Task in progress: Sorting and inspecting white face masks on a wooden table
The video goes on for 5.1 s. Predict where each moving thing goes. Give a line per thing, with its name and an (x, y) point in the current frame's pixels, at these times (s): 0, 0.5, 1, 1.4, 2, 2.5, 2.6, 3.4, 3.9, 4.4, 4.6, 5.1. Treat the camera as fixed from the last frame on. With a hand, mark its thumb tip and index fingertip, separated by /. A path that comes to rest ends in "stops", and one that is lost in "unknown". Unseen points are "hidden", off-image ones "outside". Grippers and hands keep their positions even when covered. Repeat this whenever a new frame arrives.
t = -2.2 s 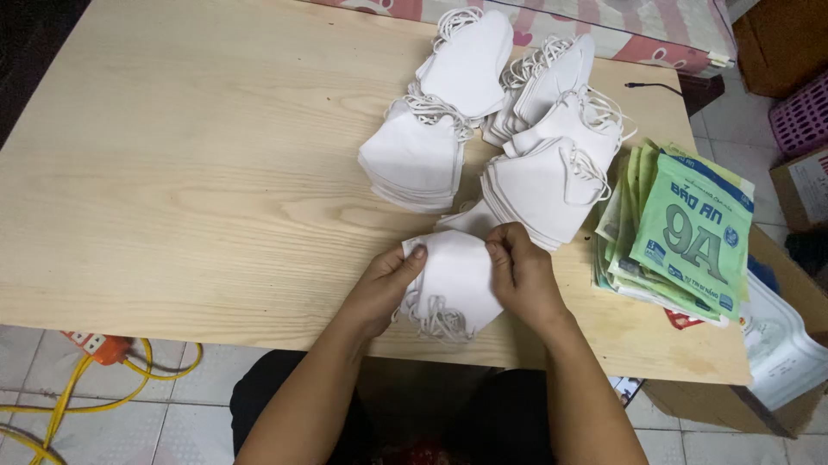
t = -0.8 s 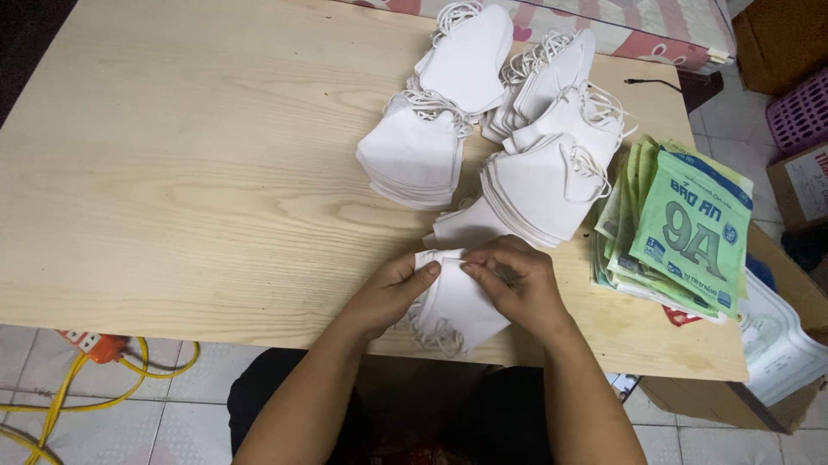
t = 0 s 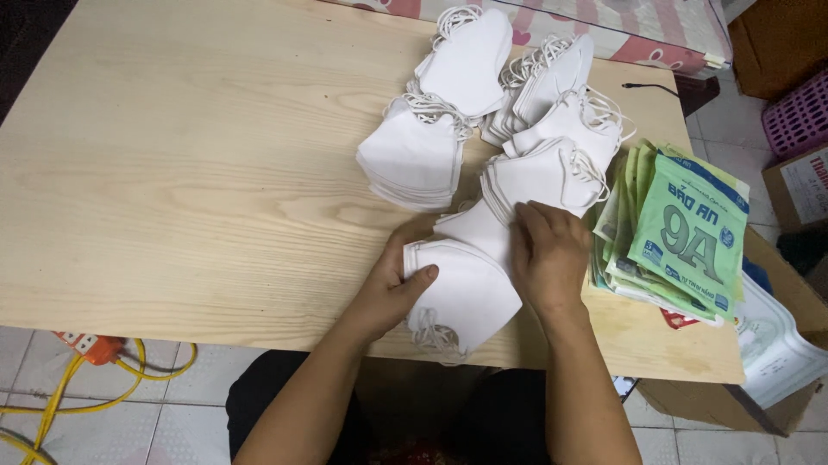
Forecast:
stack of white face masks: (462, 294) (460, 297) (461, 300) (457, 301) (430, 276) (372, 232) (380, 236) (388, 249) (372, 236) (373, 252) (384, 249) (394, 267)
thick stack of white face masks: (543, 183) (543, 184) (543, 190) (562, 172) (583, 139) (568, 141) stops
white face mask: hidden hidden hidden hidden hidden hidden hidden (486, 243) (493, 225) (436, 281) (420, 279) (412, 284)
left hand: (433, 261)/(426, 222) (434, 270)/(451, 263) (433, 274)/(446, 264) (430, 275)/(442, 265) (399, 253)/(408, 237) (339, 227)/(335, 204) (347, 228)/(344, 206) (372, 240)/(376, 228) (361, 235)/(370, 225) (368, 245)/(379, 240) (385, 251)/(396, 245) (393, 245)/(406, 257)
right hand: (518, 224)/(520, 209) (528, 224)/(525, 206) (556, 243)/(551, 204) (621, 204)/(628, 178) (580, 208)/(574, 174) (468, 290)/(468, 260) (470, 280)/(475, 251) (478, 286)/(478, 246) (527, 239)/(516, 237) (473, 256)/(466, 247) (455, 252)/(447, 242) (419, 264)/(426, 243)

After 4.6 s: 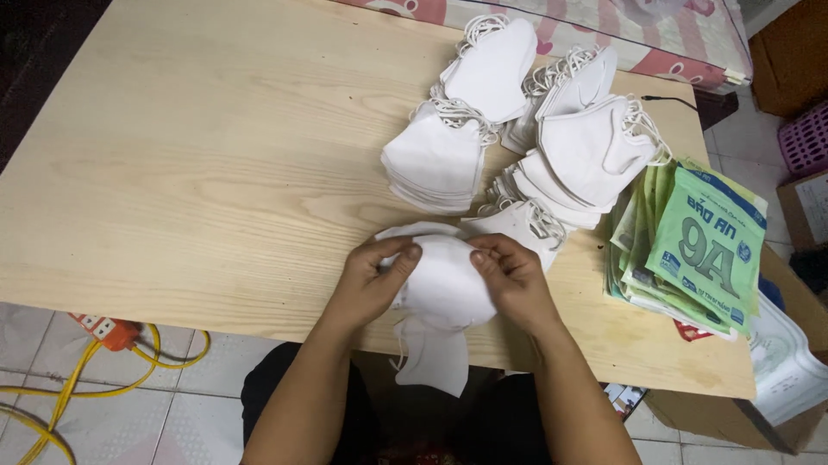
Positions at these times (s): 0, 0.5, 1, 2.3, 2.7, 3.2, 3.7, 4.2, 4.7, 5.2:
stack of white face masks: (411, 248) (420, 266) (414, 259) (414, 256) (411, 245) (421, 268) (437, 298) (397, 245) (402, 248) (415, 252)
white face mask: (433, 358) (433, 358) (433, 358) (433, 358) (428, 349) (455, 328) (454, 320) hidden hidden hidden
white face mask: hidden hidden hidden hidden hidden hidden hidden hidden (504, 244) (499, 287)
left hand: (413, 250)/(423, 245) (420, 244)/(432, 257) (398, 235)/(415, 246) (386, 228)/(396, 227) (384, 214)/(386, 227) (406, 249)/(419, 255) (434, 265)/(448, 280) (363, 215)/(373, 208) (364, 217)/(373, 209) (383, 230)/(394, 216)
right hand: (477, 254)/(469, 244) (444, 265)/(452, 245) (486, 260)/(489, 255) (447, 347)/(452, 308) (460, 384)/(434, 364) (459, 306)/(459, 292) (440, 287)/(445, 283) (475, 280)/(480, 249) (492, 274)/(485, 261) (557, 276)/(549, 271)

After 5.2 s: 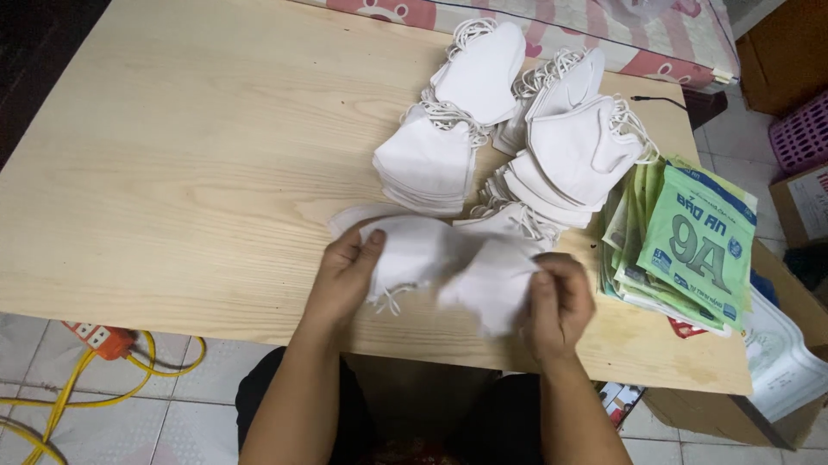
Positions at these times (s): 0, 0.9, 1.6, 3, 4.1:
stack of white face masks: (408, 252) (412, 252) (395, 247) (393, 242) (415, 269)
left hand: (376, 230)/(387, 216) (385, 230)/(398, 224) (362, 223)/(371, 212) (345, 218)/(353, 212) (399, 248)/(409, 249)
right hand: (548, 273)/(540, 268) (464, 263)/(485, 253) (495, 269)/(490, 258) (465, 278)/(475, 251) (499, 280)/(498, 271)

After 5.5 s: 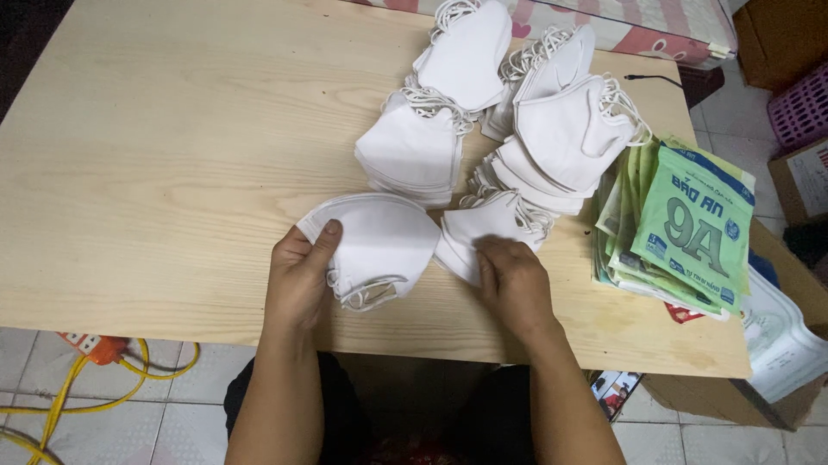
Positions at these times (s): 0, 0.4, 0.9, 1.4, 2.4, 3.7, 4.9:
stack of white face masks: (378, 243) (387, 245) (422, 283) (433, 288) (385, 243) (399, 274) (381, 253)
white face mask: (485, 232) (499, 251) (442, 293) (444, 298) hidden hidden hidden
left hand: (337, 214)/(343, 212) (353, 223)/(360, 217) (402, 247)/(416, 250) (412, 255)/(425, 261) (343, 224)/(338, 207) (402, 260)/(415, 259) (347, 236)/(355, 230)
right hand: (478, 253)/(475, 247) (566, 258)/(564, 245) (467, 270)/(472, 259) (465, 274)/(466, 260) (470, 252)/(476, 237) (460, 283)/(458, 277) (526, 249)/(525, 237)

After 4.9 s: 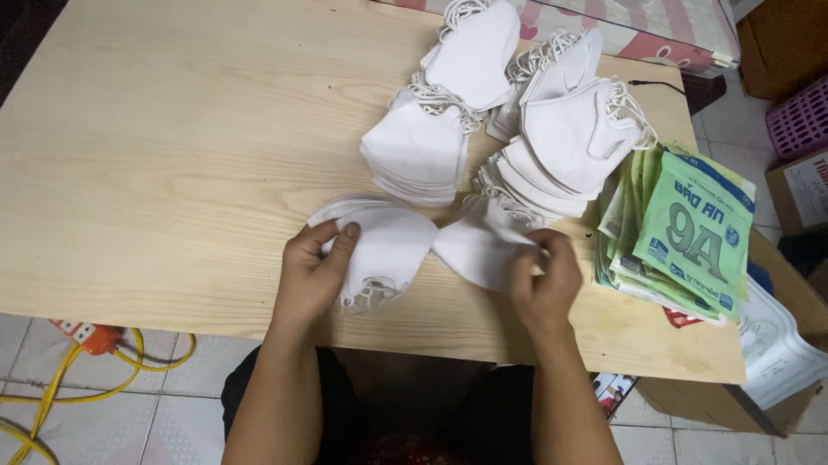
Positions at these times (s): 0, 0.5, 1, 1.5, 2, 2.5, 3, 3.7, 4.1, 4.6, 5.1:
stack of white face masks: (384, 249) (406, 281) (428, 292) (382, 240) (387, 244) (409, 268) (427, 288) (391, 252) (400, 257) (428, 290) (376, 252)
white face mask: (507, 230) (445, 307) (437, 305) hidden hidden hidden hidden hidden hidden hidden hidden
white face mask: hidden hidden hidden hidden (481, 242) (457, 307) (440, 301) hidden hidden hidden hidden
white face mask: hidden hidden hidden hidden hidden hidden hidden (486, 234) (498, 269) (439, 303) hidden
left hand: (351, 232)/(358, 226) (413, 266)/(424, 277) (418, 271)/(430, 271) (332, 209)/(344, 206) (345, 214)/(354, 210) (388, 253)/(398, 249) (418, 267)/(429, 260) (345, 222)/(348, 210) (370, 239)/(372, 225) (421, 277)/(426, 265) (335, 219)/(336, 211)
right hand: (529, 249)/(528, 238) (457, 285)/(455, 284) (446, 275)/(447, 280) (467, 277)/(468, 250) (487, 261)/(479, 250) (493, 270)/(494, 258) (462, 268)/(461, 258) (471, 273)/(468, 255) (555, 254)/(546, 243) (464, 269)/(459, 263) (467, 282)/(467, 250)

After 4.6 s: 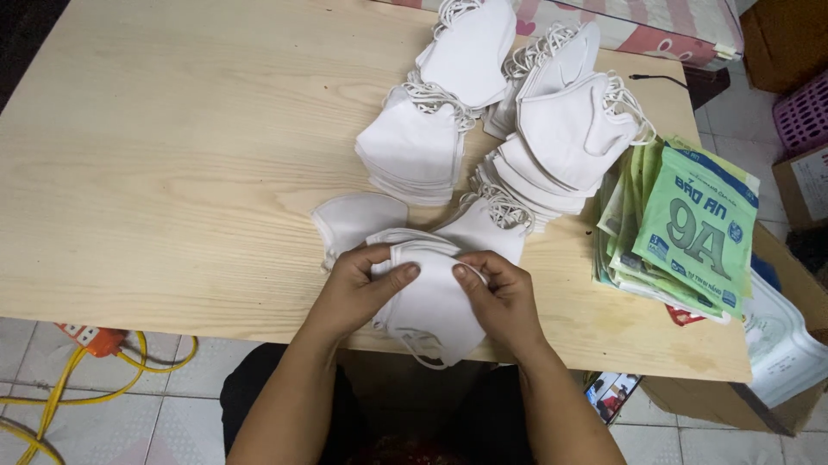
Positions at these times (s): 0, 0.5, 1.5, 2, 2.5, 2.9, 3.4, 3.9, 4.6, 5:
stack of white face masks: (424, 289) (372, 251) (400, 262) (422, 284) (369, 234) (400, 255) (432, 291) (396, 255) (390, 249) (403, 268)
white face mask: hidden hidden (442, 284) (427, 292) hidden hidden hidden hidden hidden hidden
white face mask: hidden hidden hidden hidden (477, 238) (501, 269) (438, 302) hidden hidden hidden
white face mask: hidden hidden hidden hidden hidden hidden hidden hidden (499, 234) (446, 305)
left hand: (417, 276)/(422, 264) (330, 219)/(331, 210) (386, 238)/(399, 228) (402, 259)/(417, 249) (312, 210)/(317, 202) (358, 223)/(368, 214) (406, 262)/(421, 255) (362, 228)/(369, 223) (357, 229)/(362, 217) (392, 252)/(403, 240)
right hand: (461, 268)/(456, 261) (466, 281)/(465, 248) (467, 266)/(461, 261) (446, 265)/(440, 263) (470, 277)/(466, 250) (548, 250)/(541, 241) (459, 272)/(458, 263) (467, 286)/(479, 246) (536, 243)/(526, 235) (467, 275)/(469, 268)

